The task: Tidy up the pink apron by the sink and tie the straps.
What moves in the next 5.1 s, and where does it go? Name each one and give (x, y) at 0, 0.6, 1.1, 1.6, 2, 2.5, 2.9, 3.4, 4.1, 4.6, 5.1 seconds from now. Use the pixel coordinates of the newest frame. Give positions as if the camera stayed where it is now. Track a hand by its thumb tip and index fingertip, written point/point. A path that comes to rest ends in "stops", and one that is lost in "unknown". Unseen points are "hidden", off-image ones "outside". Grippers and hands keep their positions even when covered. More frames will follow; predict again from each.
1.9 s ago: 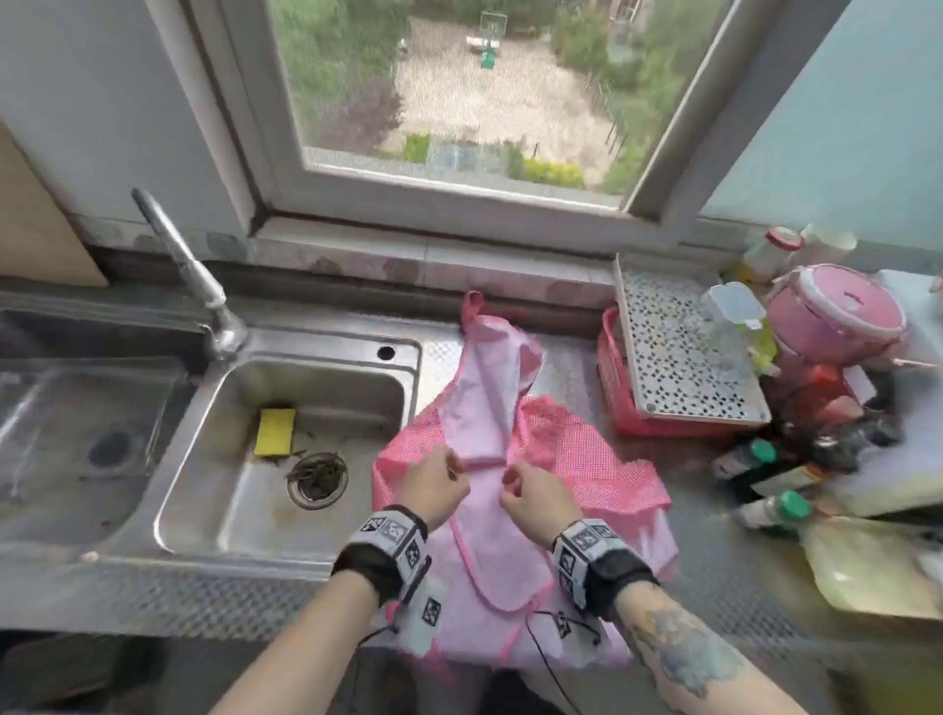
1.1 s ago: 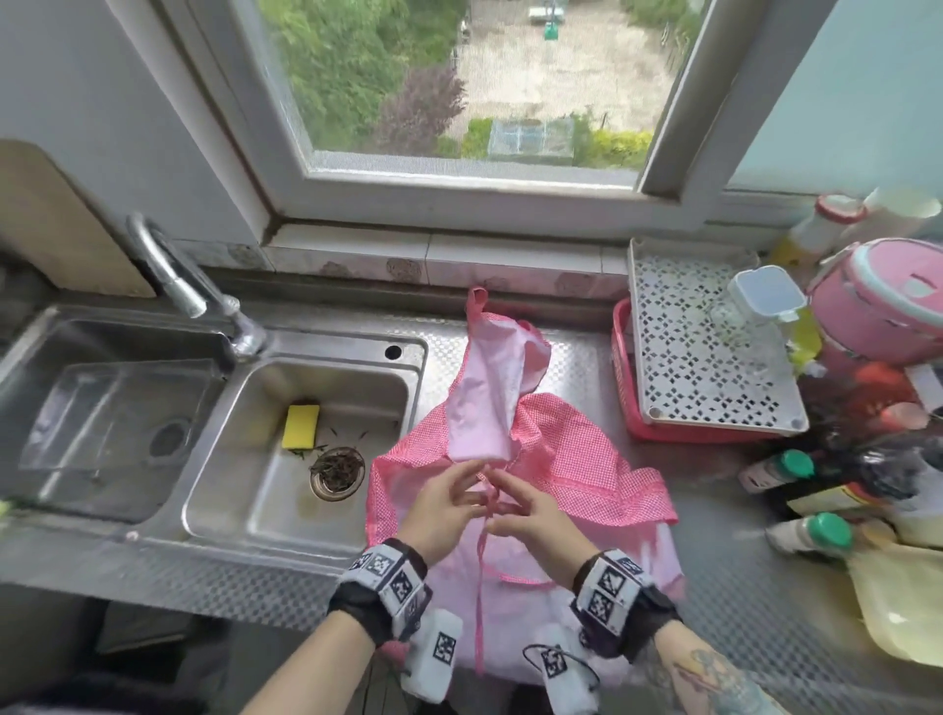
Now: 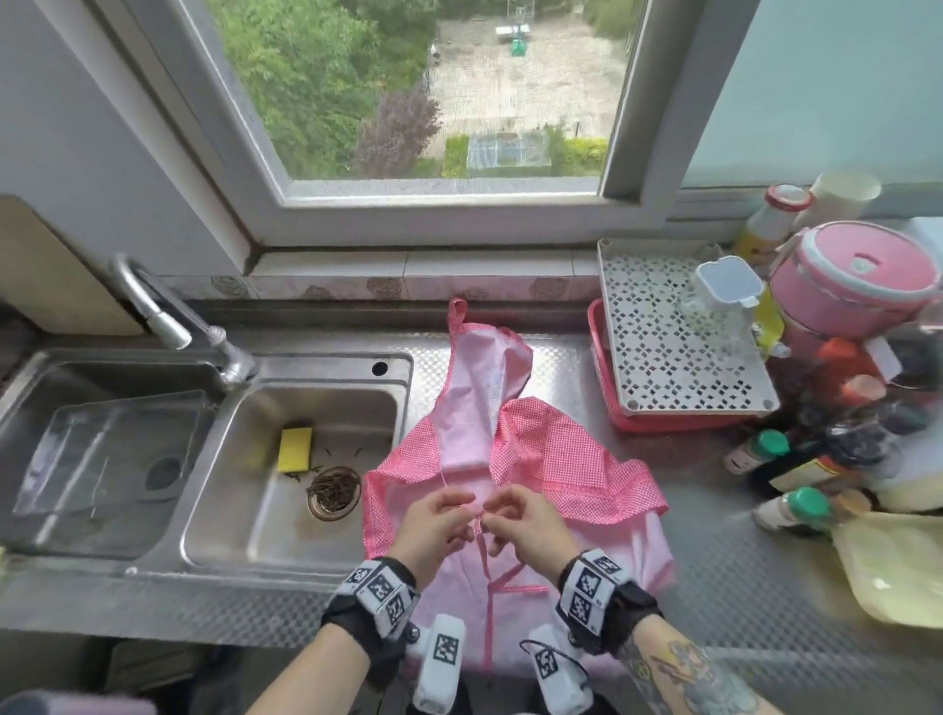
pink checkered apron: (504, 486) (496, 485) (464, 504) (471, 520) (483, 507) (468, 533) (467, 516) (467, 515) (468, 515) (475, 505) (469, 510)
left hand: (477, 514)/(474, 502) (460, 518)/(463, 512) (378, 470)/(386, 451) (412, 394)/(448, 363) (497, 345)/(504, 358) (467, 521)/(522, 497) (460, 474)/(482, 463) (456, 482)/(470, 438) (456, 465)/(465, 445) (370, 456)/(363, 481) (401, 499)/(401, 512)
right hand: (484, 520)/(486, 511) (479, 501)/(484, 511) (464, 457)/(465, 469) (499, 376)/(499, 397) (464, 558)/(474, 574) (470, 496)/(467, 511) (488, 432)/(477, 431) (461, 474)/(464, 419) (437, 486)/(432, 484) (554, 466)/(556, 479) (505, 494)/(511, 516)

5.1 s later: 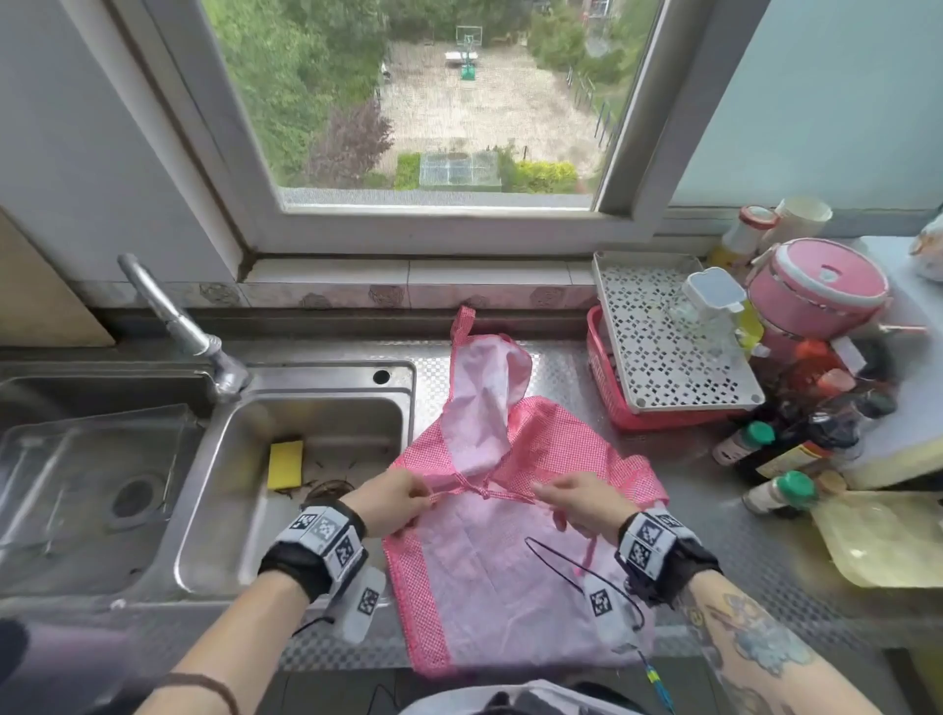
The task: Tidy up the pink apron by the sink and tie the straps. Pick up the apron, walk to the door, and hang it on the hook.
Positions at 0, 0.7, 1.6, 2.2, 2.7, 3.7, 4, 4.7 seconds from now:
pink checkered apron: (501, 509) (503, 511) (510, 510) (510, 508) (508, 517) (504, 512) (510, 515) (831, 670)
left hand: (433, 502)/(434, 515) (479, 423)/(496, 425) (499, 448)/(491, 448) (495, 452)/(484, 449) (473, 468)/(453, 453) (358, 432)/(366, 426) (421, 380)/(398, 341) (942, 467)/outside
right hand: (534, 491)/(540, 512) (500, 426)/(496, 441) (504, 430)/(503, 445) (485, 448)/(494, 477) (522, 471)/(532, 472) (413, 345)/(416, 345) (415, 359)/(402, 348) outside

